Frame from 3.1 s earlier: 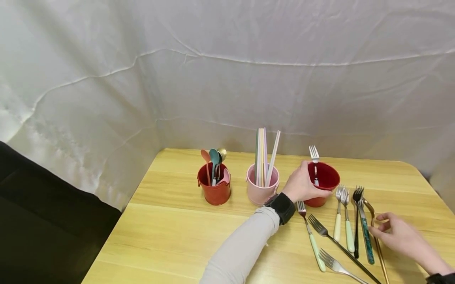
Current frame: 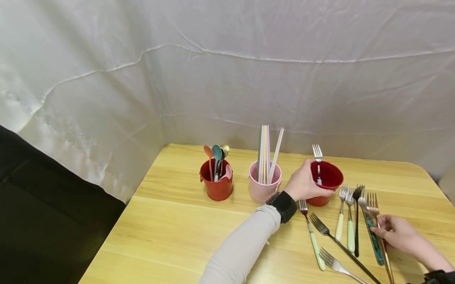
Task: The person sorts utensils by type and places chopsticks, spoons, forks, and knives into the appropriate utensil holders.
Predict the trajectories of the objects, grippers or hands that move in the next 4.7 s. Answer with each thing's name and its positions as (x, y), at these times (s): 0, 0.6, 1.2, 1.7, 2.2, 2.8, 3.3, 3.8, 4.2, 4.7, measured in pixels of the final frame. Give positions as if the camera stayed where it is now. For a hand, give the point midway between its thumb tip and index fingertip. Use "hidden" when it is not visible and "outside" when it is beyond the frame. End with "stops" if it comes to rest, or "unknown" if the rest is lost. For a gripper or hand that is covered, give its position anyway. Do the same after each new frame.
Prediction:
copper fork: (381, 237) (370, 200) (358, 162) (349, 141) (334, 150) (314, 159) stops
right hand: (375, 227) (364, 190) (357, 155) (349, 137) (333, 147) (343, 164) (363, 189) (374, 209) (370, 216) (365, 217)

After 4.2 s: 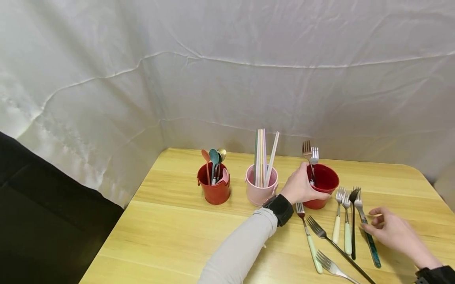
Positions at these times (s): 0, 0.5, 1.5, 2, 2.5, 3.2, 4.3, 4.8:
fork with dark teal handle: (365, 226) (366, 227) (366, 227) (366, 226) (365, 225) (366, 221) (369, 216) (370, 210)
right hand: (367, 218) (362, 219) (361, 225) (362, 225) (362, 222) (363, 214) (364, 207) (361, 202)

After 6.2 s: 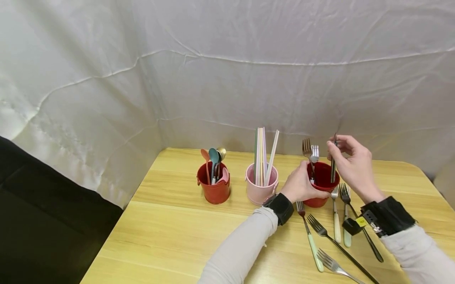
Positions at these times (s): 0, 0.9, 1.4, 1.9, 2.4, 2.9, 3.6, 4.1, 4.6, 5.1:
fork with dark teal handle: (334, 151) (315, 163) stops
right hand: (330, 144) (334, 162) (350, 178) (364, 202) (360, 212) (357, 217) (356, 219) (357, 219) (357, 220) (351, 221)

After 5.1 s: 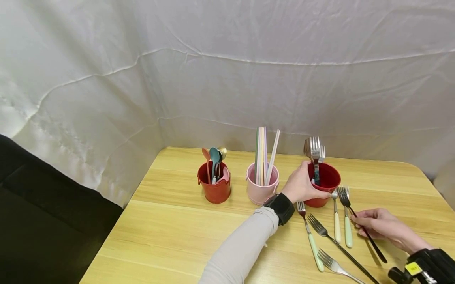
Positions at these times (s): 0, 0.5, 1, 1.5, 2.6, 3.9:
black fork: (361, 224) (362, 211) (365, 187) (364, 157) (328, 164) (319, 162)
right hand: (351, 221) (354, 209) (358, 183) (358, 155) (329, 157) (350, 207)

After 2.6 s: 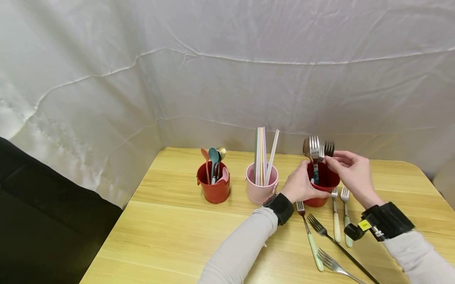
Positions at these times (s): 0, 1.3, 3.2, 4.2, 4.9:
black fork: (327, 163) (318, 162) stops
fork with mint green handle: (346, 216) (346, 216) (362, 223) (363, 209) (361, 188)
right hand: (329, 157) (350, 206) (358, 224) (359, 204) (358, 182)

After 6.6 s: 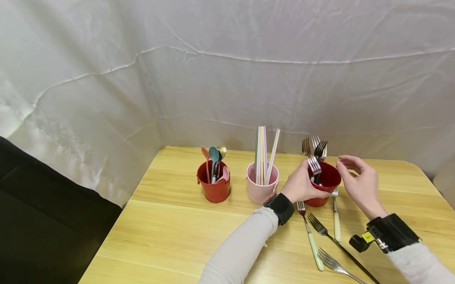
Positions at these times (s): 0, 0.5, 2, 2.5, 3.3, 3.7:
fork with cream handle: (336, 214) (336, 214) (338, 214) (351, 217) (361, 212) (360, 203)
right hand: (339, 161) (352, 175) (338, 211) (350, 216) (357, 207) (357, 198)

